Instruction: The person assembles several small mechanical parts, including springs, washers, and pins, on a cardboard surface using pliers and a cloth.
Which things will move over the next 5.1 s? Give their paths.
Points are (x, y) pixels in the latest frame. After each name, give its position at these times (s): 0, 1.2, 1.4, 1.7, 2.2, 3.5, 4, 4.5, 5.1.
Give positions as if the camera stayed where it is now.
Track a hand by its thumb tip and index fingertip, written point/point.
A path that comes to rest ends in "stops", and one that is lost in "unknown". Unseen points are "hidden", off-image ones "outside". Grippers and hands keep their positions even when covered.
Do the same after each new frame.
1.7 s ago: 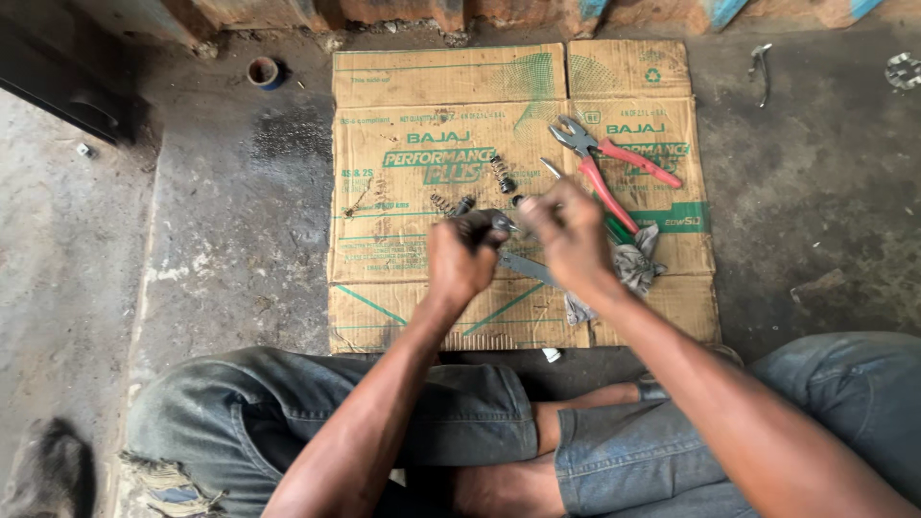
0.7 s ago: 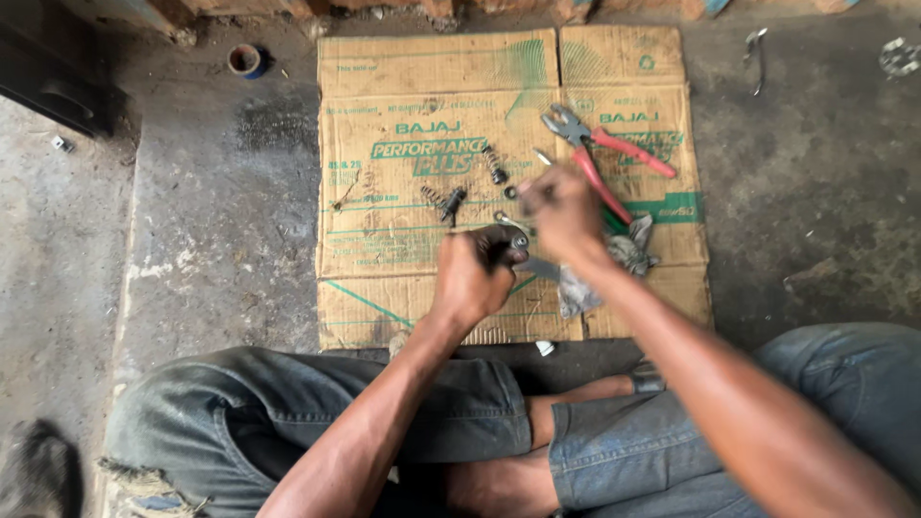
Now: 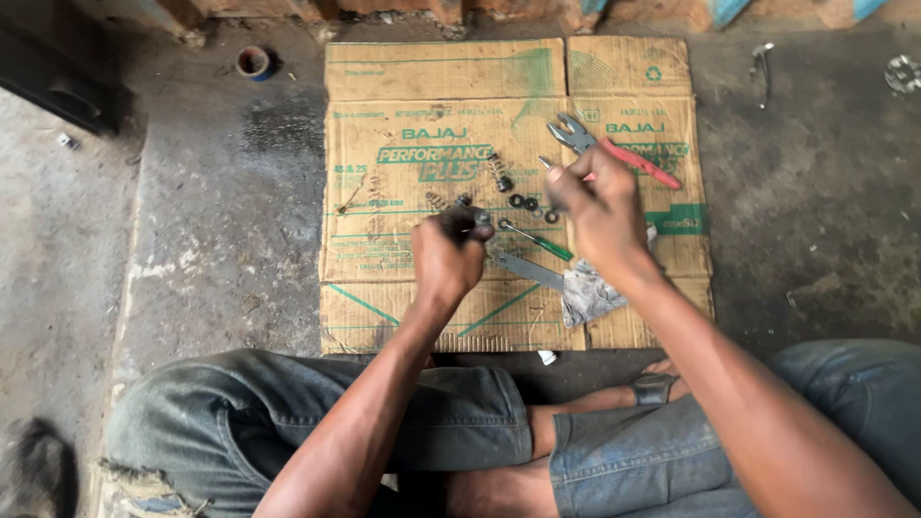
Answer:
dirty white cloth: (591, 291) (591, 291) (591, 291) (591, 291) (546, 224) (608, 296) stops
small metal piston: (482, 220) (511, 229) (522, 230) (511, 230) (499, 240) (448, 200) (445, 217) (455, 207) (434, 224)
coil spring with black plunger: (501, 173) (501, 173) (501, 173) (501, 173) (501, 173) (489, 172) (556, 213) hidden hidden
black metal lever: hidden hidden hidden (540, 198) (540, 198) (540, 198) (540, 198) (540, 198) (521, 225)
left hand: (474, 231)/(489, 215) (507, 238)/(518, 220) (516, 239)/(522, 224) (508, 239)/(513, 225) (510, 246)/(512, 228) (449, 206)/(454, 204) (448, 200)/(461, 208) (446, 197)/(447, 188) (437, 206)/(433, 190)
right hand: (554, 176)/(566, 192) (556, 169)/(572, 181) (541, 195)/(547, 193) (585, 252)/(603, 202) (558, 246)/(544, 213) (485, 198)/(500, 166) (572, 205)/(550, 169) (552, 223)/(556, 216) (529, 242)/(511, 233)

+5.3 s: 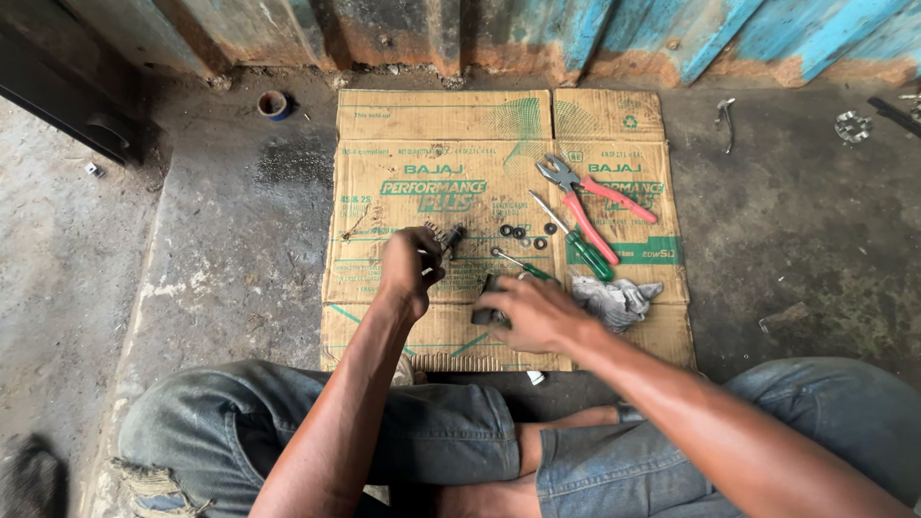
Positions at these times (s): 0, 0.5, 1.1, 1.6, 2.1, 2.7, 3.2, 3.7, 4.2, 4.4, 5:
dirty white cloth: (614, 302) (614, 302) (614, 302) (588, 289) (528, 246) (519, 251) (509, 265) (507, 270) (508, 261) stops
black rubber seal ring: (518, 233) (518, 233) (522, 266) (491, 250) (503, 249) (523, 244) hidden hidden hidden hidden hidden
left hand: (434, 244)/(431, 240) (458, 271)/(456, 246) (522, 270)/(517, 269) (493, 252)/(499, 253) (486, 257)/(501, 254) (517, 248)/(516, 248) (509, 257)/(494, 224) (505, 267)/(495, 221) (501, 256)/(486, 213) (503, 246)/(484, 207) (494, 239)/(472, 201)
right hand: (496, 333)/(474, 304) (526, 244)/(528, 225) (526, 272)/(530, 262) (584, 276)/(581, 264) (562, 213)/(563, 216) (556, 214)/(540, 213) (530, 251)/(520, 239) (532, 263)/(517, 245) (517, 254)/(508, 241) (516, 237)/(504, 225) (520, 243)/(511, 236)

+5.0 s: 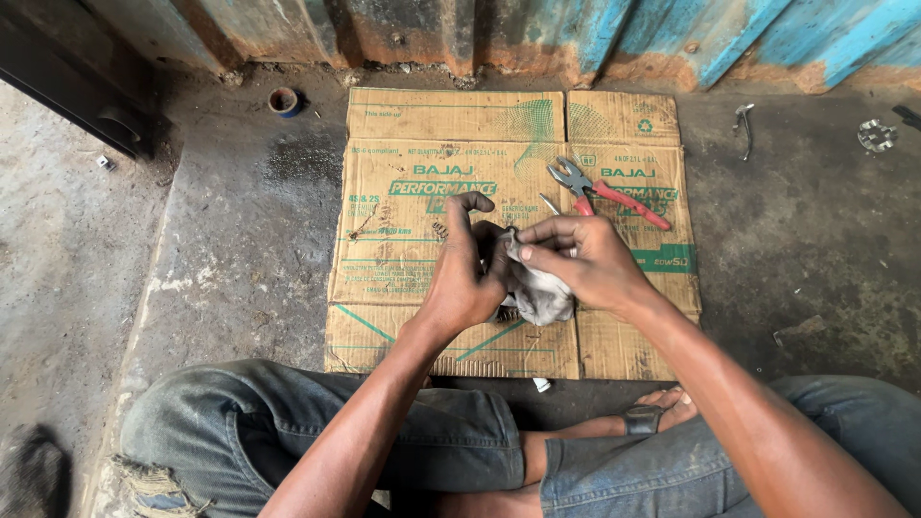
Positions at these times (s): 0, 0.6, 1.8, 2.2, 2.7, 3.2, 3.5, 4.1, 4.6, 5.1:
dirty white cloth: (537, 286) (527, 283) (538, 273) (515, 288) (517, 287) (521, 285) (527, 294) (524, 292) stops
left hand: (505, 245)/(483, 205) (509, 252)/(502, 226) (512, 259)/(519, 236) (502, 246)/(505, 236) (509, 257)/(514, 236) (511, 255)/(499, 249) (515, 256)/(503, 245) (509, 271)/(492, 227) (521, 250)/(498, 213) (507, 260)/(485, 210)
right hand: (531, 249)/(522, 242) (531, 241)/(529, 235) (555, 226)/(540, 216) (516, 261)/(517, 231) (535, 254)/(526, 216) (536, 260)/(527, 215) (530, 259)/(525, 211) (538, 277)/(537, 177) (545, 265)/(555, 168) (532, 255)/(556, 176)

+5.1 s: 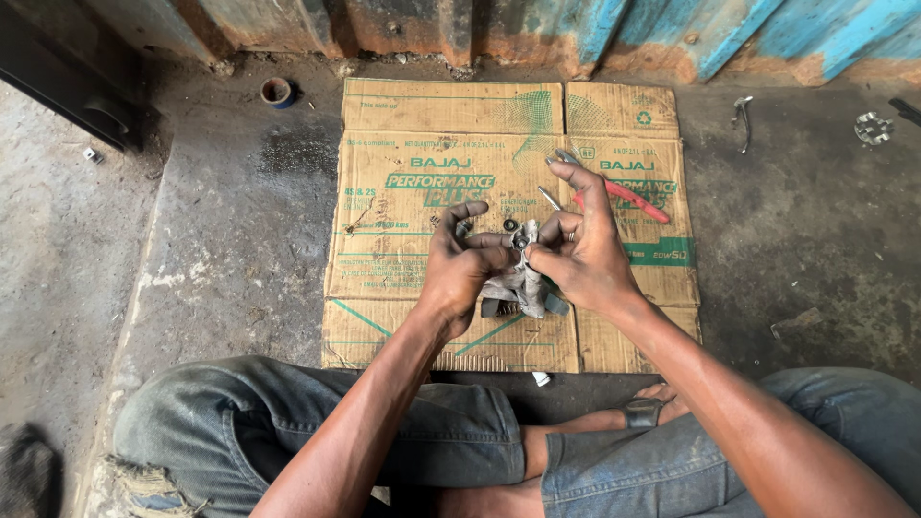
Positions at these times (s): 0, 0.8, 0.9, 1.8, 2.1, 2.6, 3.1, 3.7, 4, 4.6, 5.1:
left hand: (506, 256)/(483, 205) (511, 265)/(498, 214) (517, 263)/(504, 210) (504, 243)/(490, 214) (507, 252)/(497, 214) (499, 260)/(471, 213) (512, 240)/(482, 219) (507, 243)/(482, 203) (498, 247)/(499, 204) (517, 252)/(519, 248) (523, 284)/(522, 277)
right hand: (532, 251)/(556, 171) (522, 247)/(520, 207) (524, 248)/(518, 208) (536, 231)/(546, 191) (532, 244)/(531, 194) (523, 246)/(522, 203) (520, 252)/(525, 214) (541, 252)/(528, 230) (528, 257)/(521, 232) (537, 235)/(538, 211) (540, 260)/(527, 243)

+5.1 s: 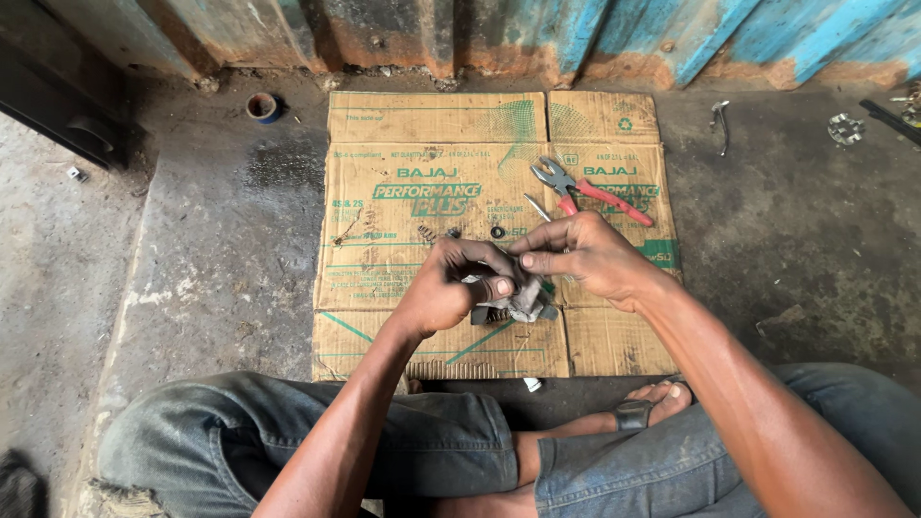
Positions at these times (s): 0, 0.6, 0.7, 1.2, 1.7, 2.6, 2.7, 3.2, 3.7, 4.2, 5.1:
left hand: (509, 289)/(508, 283) (501, 246)/(508, 257) (503, 246)/(508, 251) (495, 243)/(506, 247) (494, 246)/(505, 241) (501, 255)/(503, 242) (499, 252)/(501, 243) (503, 266)/(502, 248) (501, 266)/(494, 258) (496, 265)/(494, 258) (484, 243)/(487, 232)
right hand: (526, 265)/(514, 249) (523, 254)/(513, 223) (523, 252)/(514, 226) (515, 247)/(515, 236) (519, 252)/(515, 242) (512, 252)/(511, 244) (508, 253)/(505, 245) (516, 255)/(512, 241) (517, 259)/(507, 225) (512, 266)/(506, 239) (511, 271)/(507, 256)

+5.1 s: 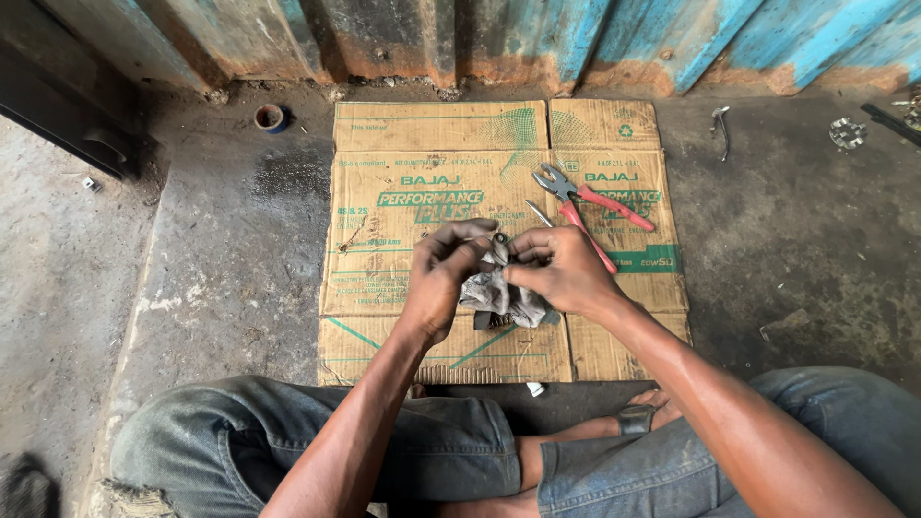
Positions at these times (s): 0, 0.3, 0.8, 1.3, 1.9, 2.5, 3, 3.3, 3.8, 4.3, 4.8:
dirty white cloth: (504, 291) (510, 288) (507, 282) (509, 292) (502, 292) (507, 307) (517, 294) (526, 297) (521, 297) (519, 295) (513, 300)
left hand: (482, 246)/(485, 235) (507, 263)/(505, 233) (509, 272)/(511, 246) (507, 277)/(502, 274) (492, 287)/(490, 285) (509, 260)/(516, 277) (513, 266)/(520, 273) (494, 251)/(500, 253) stops
right hand: (510, 273)/(506, 259) (515, 260)/(514, 242) (518, 254)/(524, 202) (520, 277)/(505, 222) (522, 284)/(515, 266) (511, 284)/(500, 235) (530, 240)/(521, 248) (528, 239)/(519, 248) (517, 259)/(511, 244) (511, 253)/(507, 237) (510, 262)/(505, 252)

